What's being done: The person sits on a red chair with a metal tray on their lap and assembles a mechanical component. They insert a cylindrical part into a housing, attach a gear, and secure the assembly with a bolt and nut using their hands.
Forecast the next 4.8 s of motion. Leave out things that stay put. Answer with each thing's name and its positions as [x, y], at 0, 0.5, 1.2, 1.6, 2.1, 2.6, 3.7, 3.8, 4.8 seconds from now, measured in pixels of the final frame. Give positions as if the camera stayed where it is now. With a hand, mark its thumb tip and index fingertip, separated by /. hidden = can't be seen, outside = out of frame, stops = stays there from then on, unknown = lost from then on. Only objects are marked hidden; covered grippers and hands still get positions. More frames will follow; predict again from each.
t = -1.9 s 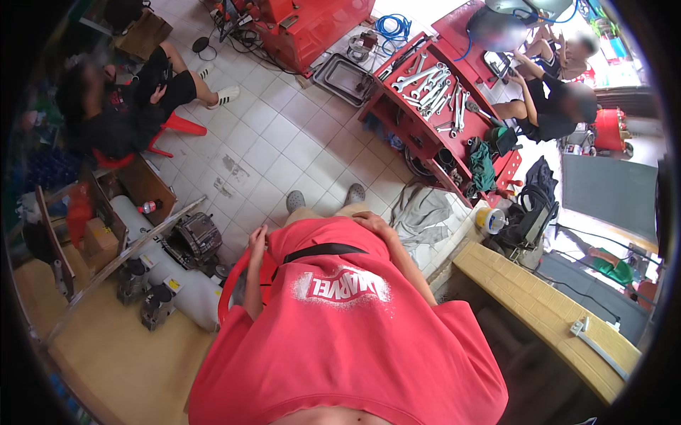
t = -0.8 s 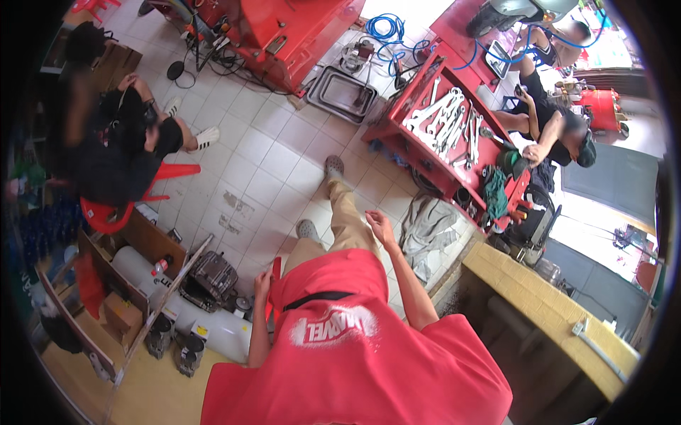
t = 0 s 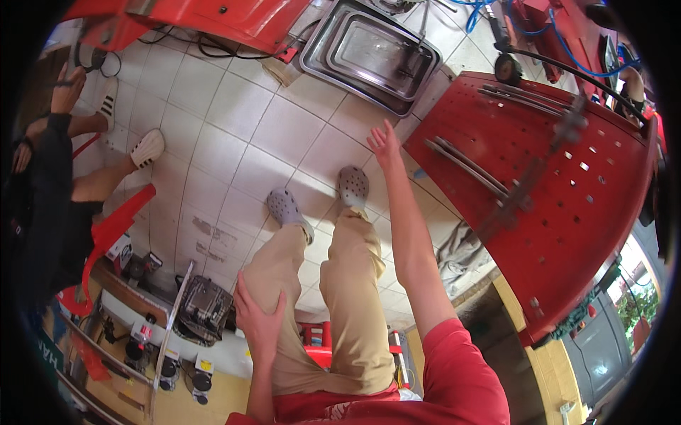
small steel tray: [376, 53] [372, 58] [359, 95] [340, 118] [354, 96] [355, 86] [324, 336] [329, 359] outside
large dark steel tray: [369, 58] [367, 63] [352, 97] [337, 121] [351, 99] [338, 65] stops
metal puller assembly with gear and shaft: [409, 66] [411, 66] [395, 102] [373, 114] [384, 86] [384, 67] [362, 263] [375, 292] outside
left hand: [280, 295]/[239, 273] [271, 259]/[231, 235] [272, 277]/[234, 251] [271, 300]/[233, 276] [272, 305]/[235, 282] [272, 300]/[235, 276] [269, 334]/[273, 293] [271, 345]/[279, 311] outside
right hand: [383, 120]/[384, 126] [382, 104]/[380, 104] [364, 145]/[367, 144] [359, 166]/[360, 164] [383, 137]/[381, 135] [365, 104]/[367, 114] [374, 302]/[383, 282] [388, 329]/[398, 311] outside

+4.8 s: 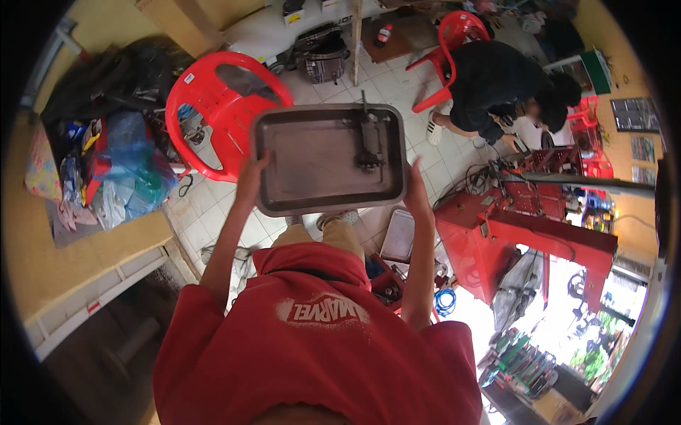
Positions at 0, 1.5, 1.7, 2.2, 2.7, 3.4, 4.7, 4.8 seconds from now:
small steel tray: [330, 158] [422, 188] [388, 210] [290, 256] [254, 267] [269, 257] [284, 182] [286, 180]
metal puller assembly with gear and shaft: [368, 138] [421, 226] [374, 250] [266, 290] [230, 299] [252, 277] [277, 207] [278, 203]
left hand: [266, 150]/[270, 150] [458, 132]/[457, 137] [439, 169]/[438, 172] [342, 235]/[342, 223] [304, 249]/[306, 241] [333, 243]/[335, 238] [316, 165]/[316, 160] [316, 164]/[316, 158]
right hand: [415, 158]/[388, 156] [400, 259]/[393, 250] [342, 270]/[341, 264] [228, 295]/[236, 290] [196, 301]/[206, 296] [207, 285]/[213, 281] [261, 214]/[254, 211] [263, 210]/[256, 207]

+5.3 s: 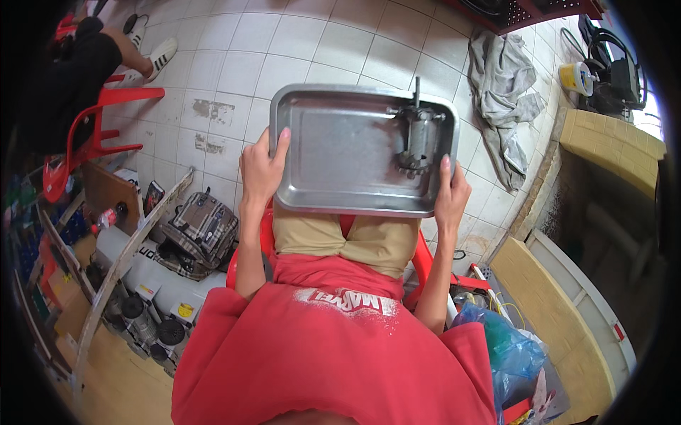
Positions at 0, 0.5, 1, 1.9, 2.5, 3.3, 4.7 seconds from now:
small steel tray: [363, 150] [380, 145] [363, 155] [348, 172] [337, 182] [343, 184] [343, 184]
metal puller assembly with gear and shaft: [416, 136] [464, 149] [452, 157] [413, 159] [415, 158] [393, 155] [352, 170]
left hand: [287, 130]/[281, 133] [284, 126]/[295, 93] [274, 140]/[275, 120] [279, 162]/[271, 149] [254, 163]/[241, 155] [393, 156]/[378, 148] [339, 162]/[350, 173]
right hand: [447, 159]/[440, 172] [496, 157]/[491, 166] [478, 160]/[476, 162] [435, 176]/[442, 172] [404, 173]/[433, 154] [419, 158]/[427, 144] [381, 145]/[378, 167]

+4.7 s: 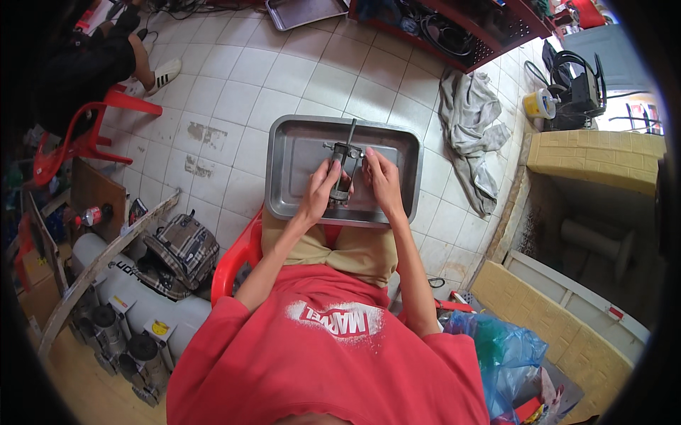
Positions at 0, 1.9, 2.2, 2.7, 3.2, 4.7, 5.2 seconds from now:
left hand: [334, 161]/[342, 175] [323, 156]/[352, 176] [325, 155]/[353, 176] [335, 157]/[356, 170] [332, 158]/[355, 171] [336, 173]/[352, 164] [340, 191]/[340, 181]
right hand: [369, 149]/[365, 172] [378, 146]/[378, 150] [378, 149]/[380, 150] [379, 145]/[373, 155] [374, 151]/[375, 149] [380, 158]/[378, 154] [386, 168]/[386, 171]

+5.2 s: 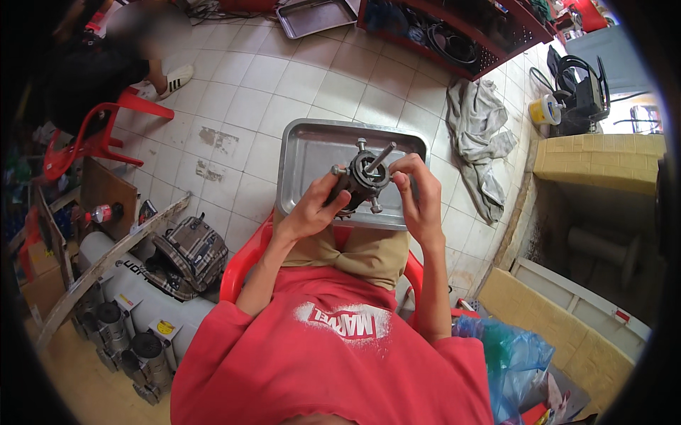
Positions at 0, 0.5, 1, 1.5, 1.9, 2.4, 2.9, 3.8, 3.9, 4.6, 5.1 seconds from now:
metal puller assembly with gear and shaft: [359, 182] [366, 186] [359, 190] [359, 193] [355, 197] [350, 192] [344, 192] [354, 184] [358, 182] [338, 176] [337, 175]
left hand: [350, 190]/[350, 182] [357, 200]/[352, 181] [343, 202]/[349, 184] [350, 206]/[347, 175] [350, 211]/[342, 175] [349, 204]/[334, 166] [347, 200]/[320, 170] [357, 191]/[311, 159] [361, 186]/[310, 147] [334, 169]/[327, 154] [335, 177]/[323, 153]
right hand: [394, 168]/[394, 172] [413, 163]/[415, 159] [384, 196]/[389, 191] [387, 200]/[391, 191] [393, 200]/[394, 188] [381, 198]/[382, 190] [378, 201]/[379, 194] [382, 195]/[394, 183] [383, 195]/[398, 183] [373, 189]/[395, 165] [385, 183]/[394, 167]

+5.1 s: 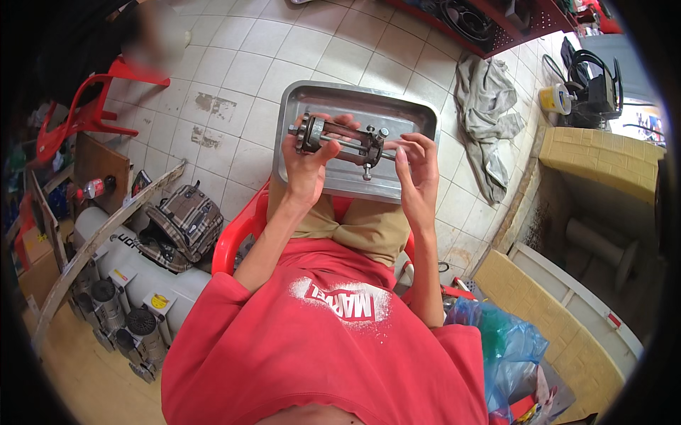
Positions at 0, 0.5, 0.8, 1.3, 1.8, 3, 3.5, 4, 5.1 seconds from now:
metal puller assembly with gear and shaft: [340, 141] [333, 140] [329, 142] [340, 139] [370, 113] [358, 146] [340, 129] [330, 128] [332, 146]
left hand: [340, 144]/[326, 117] [329, 144]/[322, 114] [323, 144]/[317, 117] [330, 136]/[326, 116] [346, 100]/[364, 92] [316, 131]/[328, 144] [295, 119]/[310, 133] [279, 118]/[299, 132] [286, 133]/[307, 143]
right hand: [394, 153]/[404, 136] [401, 147]/[395, 131] [400, 146]/[388, 131] [396, 141]/[391, 132] [413, 115]/[407, 128] [509, 129]/[517, 102] [558, 115]/[560, 104] [544, 116]/[544, 111] [509, 124]/[479, 125]

